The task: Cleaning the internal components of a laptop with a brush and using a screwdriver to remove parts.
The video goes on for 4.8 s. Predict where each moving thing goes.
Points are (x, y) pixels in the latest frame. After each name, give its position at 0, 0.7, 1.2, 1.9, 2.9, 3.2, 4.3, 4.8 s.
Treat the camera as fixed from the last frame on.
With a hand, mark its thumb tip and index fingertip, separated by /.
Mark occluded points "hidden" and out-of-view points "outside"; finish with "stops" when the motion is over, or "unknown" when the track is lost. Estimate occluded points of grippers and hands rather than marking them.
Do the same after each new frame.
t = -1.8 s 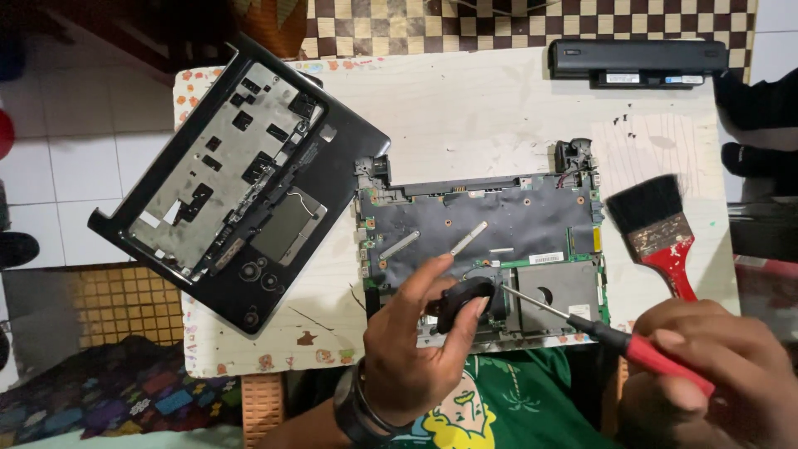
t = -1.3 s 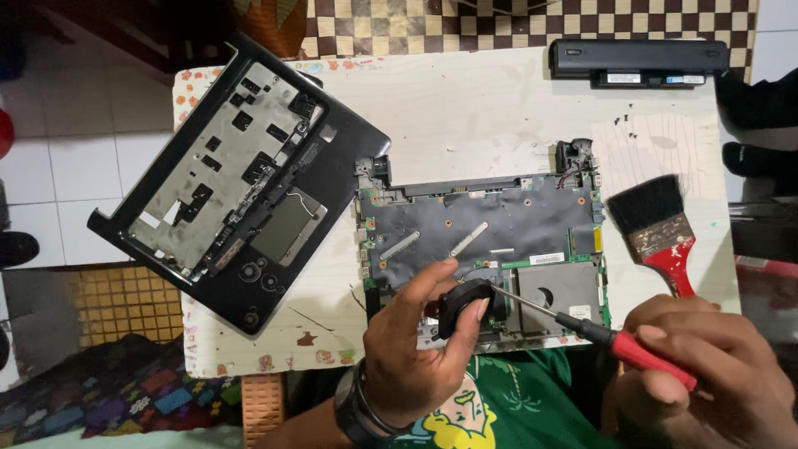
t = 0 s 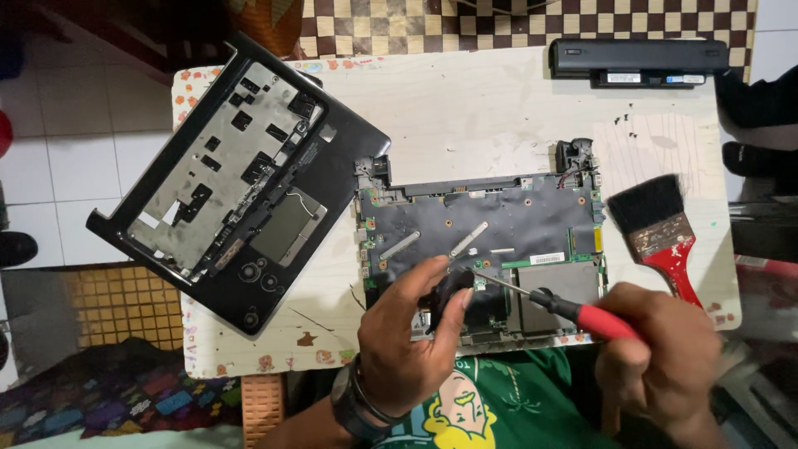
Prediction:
red-handled screwdriver: (561, 307) (547, 288) (547, 283) (541, 280) (549, 293) (548, 292) (533, 293) (531, 297)
small black laptop cooling fan: (451, 294) (451, 279) (449, 277) (440, 276) (437, 268) (439, 271) (435, 271) (445, 277)
left hand: (466, 296)/(440, 263) (462, 278)/(442, 252) (461, 276)/(445, 250) (453, 276)/(436, 252) (452, 270)/(424, 230) (452, 266)/(446, 240) (449, 266)/(442, 241) (462, 273)/(454, 250)
right hand: (622, 352)/(596, 291) (589, 324)/(568, 284) (592, 310)/(593, 277) (586, 297)/(568, 277) (581, 325)/(584, 308) (580, 322)/(586, 305) (561, 343)/(577, 301) (611, 301)/(579, 301)

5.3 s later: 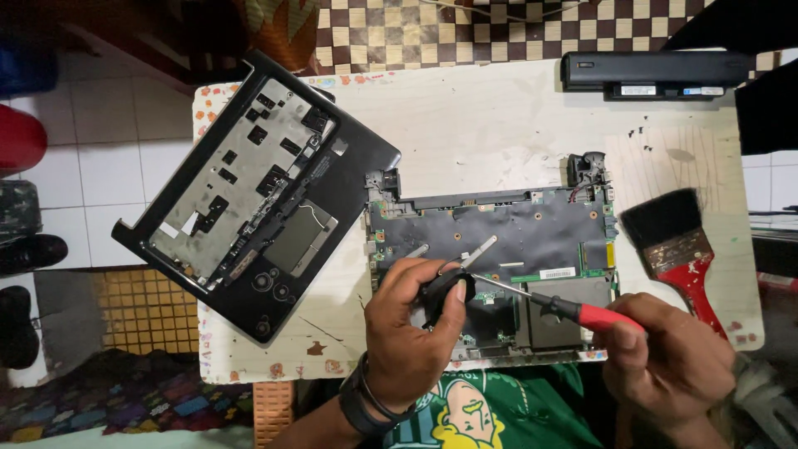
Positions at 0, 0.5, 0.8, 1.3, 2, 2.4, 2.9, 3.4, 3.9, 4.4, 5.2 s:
red-handled screwdriver: (557, 306) (555, 306) (553, 299) (554, 305) (553, 305) (544, 314) (545, 311) (537, 309) (536, 317) (537, 307) (534, 299)
right hand: (629, 325)/(610, 309) (618, 325)/(614, 312) (606, 323)/(606, 319) (614, 323)/(617, 310) (614, 326)/(612, 310) (581, 356)/(598, 322) (597, 326)/(574, 326) (573, 342)/(593, 312) (593, 331)/(598, 365) (572, 341)/(578, 310) (572, 329)/(567, 301)

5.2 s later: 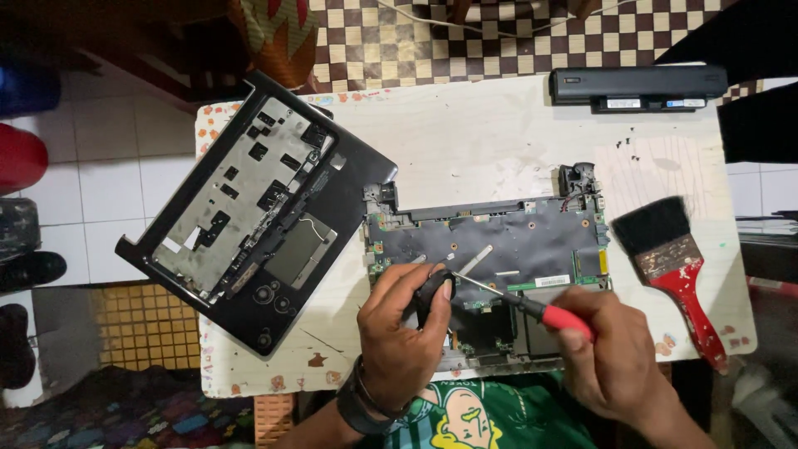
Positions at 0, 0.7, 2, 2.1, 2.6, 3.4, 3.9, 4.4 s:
red-handled screwdriver: (527, 307) (514, 300) (529, 296) (526, 294) (513, 294) (527, 298) (575, 275) (579, 234)
small black laptop cooling fan: (431, 294) (426, 283) (433, 285) (430, 285) (422, 281) (432, 284) (443, 287) (468, 290)
left hand: (445, 285)/(438, 266) (438, 273)/(435, 255) (447, 276)/(442, 257) (444, 274)/(439, 256) (435, 271)/(430, 252) (447, 276)/(441, 257) (460, 283)/(452, 263) (472, 279)/(470, 261)
right hand: (564, 335)/(560, 308) (549, 330)/(542, 297) (578, 313)/(562, 314) (578, 319)/(565, 290) (553, 319)/(547, 306) (566, 331)/(567, 306) (651, 291)/(618, 286) (611, 271)/(599, 254)

